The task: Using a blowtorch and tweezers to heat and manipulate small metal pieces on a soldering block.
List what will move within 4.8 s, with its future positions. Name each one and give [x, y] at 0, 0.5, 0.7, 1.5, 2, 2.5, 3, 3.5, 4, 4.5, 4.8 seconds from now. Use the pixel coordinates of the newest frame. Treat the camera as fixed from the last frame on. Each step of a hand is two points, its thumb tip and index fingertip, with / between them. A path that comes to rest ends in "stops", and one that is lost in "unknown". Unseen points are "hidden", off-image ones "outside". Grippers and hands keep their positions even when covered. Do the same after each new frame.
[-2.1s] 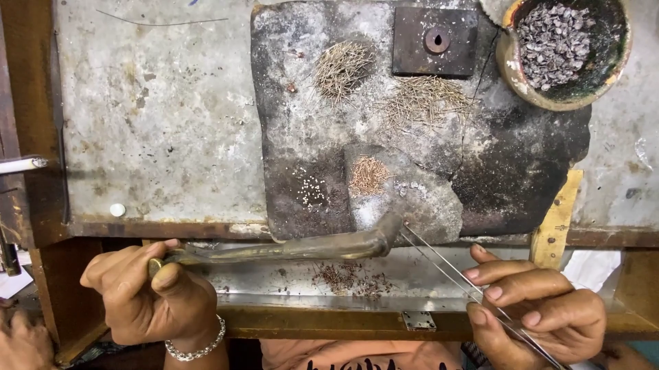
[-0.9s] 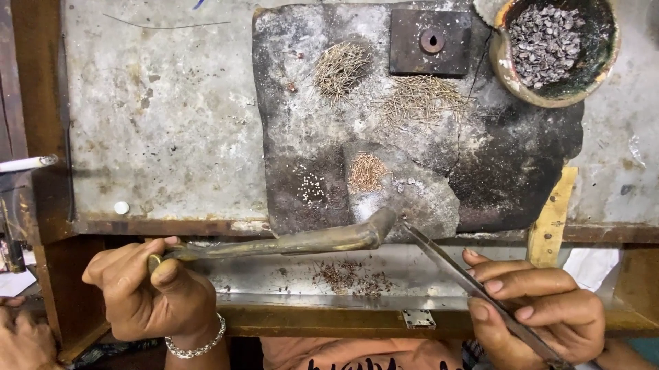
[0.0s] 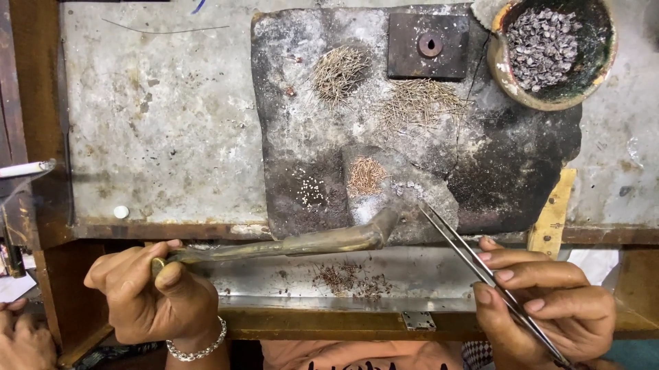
brass blowtorch: [280, 247] [281, 246] [282, 246] [304, 243] [298, 249] [302, 250] [287, 245] [289, 244] [307, 245] [313, 245] [307, 245]
long steel tweezers: [494, 285] [492, 285] [476, 292] [490, 293] [474, 298] [471, 305] [484, 293] [483, 285] [462, 298] [488, 296] [494, 298]
left hand: [170, 270]/[163, 253] [175, 268]/[166, 252] [176, 268]/[167, 252] [196, 262]/[186, 247] [193, 268]/[183, 252] [195, 266]/[187, 252] [184, 268]/[173, 252] [185, 265]/[173, 251] [198, 264]/[189, 248] [202, 261]/[197, 246] [192, 258]/[191, 248]
right hand: [482, 295]/[536, 305] [485, 296]/[535, 314] [461, 320]/[507, 342] [477, 305]/[525, 315] [464, 316]/[514, 334] [460, 319]/[508, 339] [475, 303]/[522, 319] [473, 297]/[520, 322] [453, 332]/[454, 340] [484, 315]/[539, 336] [488, 317]/[543, 330]

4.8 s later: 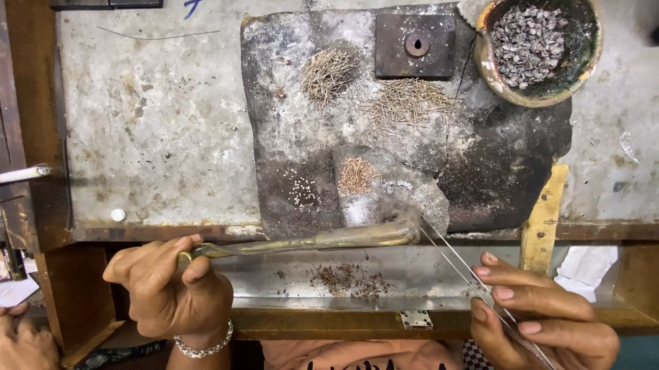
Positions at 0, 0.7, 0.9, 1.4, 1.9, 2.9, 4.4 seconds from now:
brass blowtorch: [302, 244] [296, 243] [293, 242] [289, 242] [285, 242] [271, 238] [248, 228]
long steel tweezers: [487, 294] [489, 290] [487, 290] [483, 287] [482, 287] [494, 290] [518, 164]
left hand: [188, 257]/[188, 248] [190, 261]/[183, 248] [188, 262]/[180, 249] [186, 264]/[176, 252] [182, 262]/[173, 250] [161, 266]/[152, 251] [134, 268]/[130, 252]
right hand: [482, 313]/[535, 325] [483, 305]/[535, 321] [482, 311]/[534, 325] [481, 308]/[530, 320] [479, 306]/[525, 317] [492, 310]/[539, 326] [512, 162]/[552, 149]

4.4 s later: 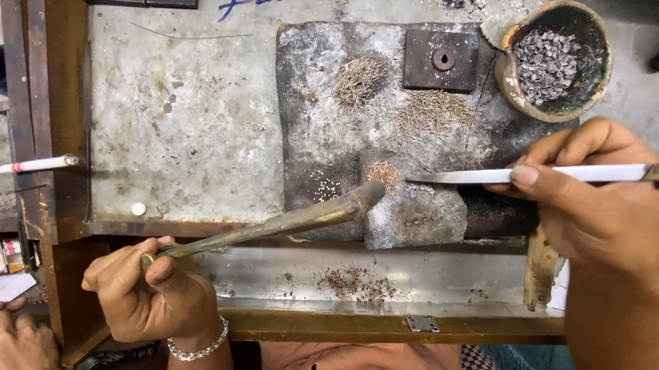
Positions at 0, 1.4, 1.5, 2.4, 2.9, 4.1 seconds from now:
brass blowtorch: [268, 228] [264, 219] [266, 219] [288, 253] [297, 254] [298, 252]
long steel tweezers: [530, 175] [545, 188] [545, 187] [503, 276] stops
left hand: [159, 263]/[151, 248] [155, 260]/[150, 252] [156, 260]/[151, 251] [183, 267]/[179, 251] [193, 268]/[187, 252] [191, 269]/[187, 252]
right hand: [525, 173]/[562, 162] [536, 192]/[585, 184] [535, 190]/[584, 183] [511, 291]/[536, 293] stops

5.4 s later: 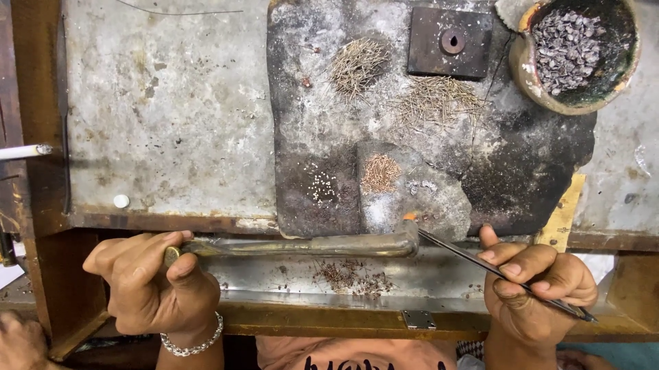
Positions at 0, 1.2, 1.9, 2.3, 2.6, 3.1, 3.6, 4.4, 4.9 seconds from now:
brass blowtorch: [295, 247] [268, 237] [263, 235] [258, 232] [257, 228] [255, 230] [260, 229] [286, 245] [295, 249]
long steel tweezers: [508, 274] [505, 274] [519, 273] [570, 210] [572, 177] [584, 136] [576, 239] [538, 279] [515, 282]
left hand: [182, 264]/[176, 243] [153, 262]/[147, 246] [145, 263]/[141, 248] [139, 265]/[136, 247] [137, 263]/[132, 247] [133, 267]/[130, 247] [136, 267]/[136, 247] [171, 263]/[165, 246] [184, 267]/[180, 249]
right hand: [510, 292]/[537, 289] [511, 295]/[539, 291] [524, 293]/[556, 289] [576, 209]/[613, 215] [557, 168]/[616, 177] [536, 137]/[610, 137] [570, 260]/[602, 256] [533, 289]/[560, 293] [514, 300]/[548, 305]

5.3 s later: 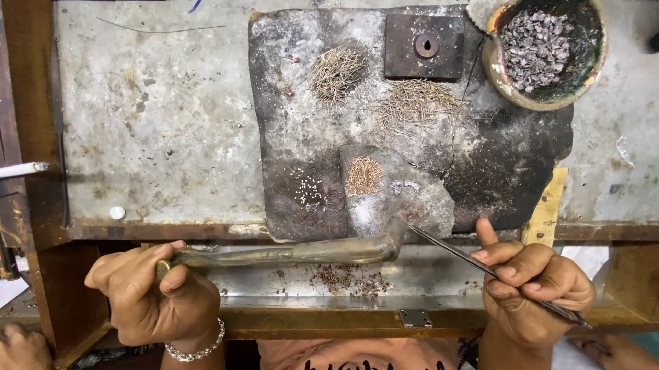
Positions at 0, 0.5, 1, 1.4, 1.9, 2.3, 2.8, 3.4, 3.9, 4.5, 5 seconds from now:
brass blowtorch: [283, 253] [281, 254] [287, 254] [291, 253] [292, 253] [292, 253] [280, 254] [261, 250] [259, 249] [254, 240] [253, 240]
long steel tweezers: [500, 276] [498, 276] [498, 277] [500, 277] [500, 278] [501, 279] [498, 278] [500, 278] [507, 274] [510, 219] [515, 203]
left hand: [173, 274]/[171, 255] [169, 275]/[168, 256] [176, 274]/[175, 255] [182, 272]/[178, 252] [181, 270]/[178, 252] [182, 270]/[179, 252] [171, 273]/[168, 255] [149, 273]/[144, 258] [144, 272]/[141, 257] [138, 269]/[136, 253] [137, 270]/[138, 255]
right hand: [500, 294]/[527, 296] [496, 292]/[524, 296] [496, 295]/[524, 295] [494, 295]/[525, 296] [497, 294]/[526, 296] [496, 294]/[526, 297] [498, 295]/[528, 299] [499, 293]/[529, 298] [507, 294]/[538, 290] [511, 214]/[554, 222] [508, 191]/[554, 207]

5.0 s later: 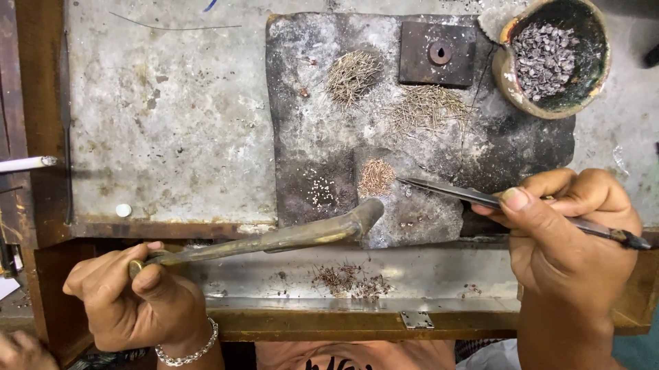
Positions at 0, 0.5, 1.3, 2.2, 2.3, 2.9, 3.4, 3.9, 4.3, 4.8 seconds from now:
brass blowtorch: [261, 242] [263, 240] [308, 255] [305, 254] [307, 256] [309, 255] [309, 255] [309, 255] [310, 254] [291, 249]
long steel tweezers: [520, 209] [535, 252] [506, 289] [506, 289] [506, 289] [511, 294] [511, 294] [511, 294] [511, 295] [505, 288]
left hand: [146, 270]/[144, 256] [151, 267]/[149, 252] [200, 268]/[196, 249] [195, 271]/[191, 252] [196, 268]/[193, 249] [201, 267]/[193, 251] [195, 263]/[195, 249] [190, 258]/[197, 251] [193, 261]/[194, 251] [184, 270]/[175, 253]
right hand: [513, 197]/[558, 213] [527, 259]/[554, 266] [508, 300]/[533, 306] [502, 302]/[529, 306] [503, 301]/[530, 306] [502, 302]/[531, 306] [502, 302]/[530, 305] [502, 301]/[531, 306] stops

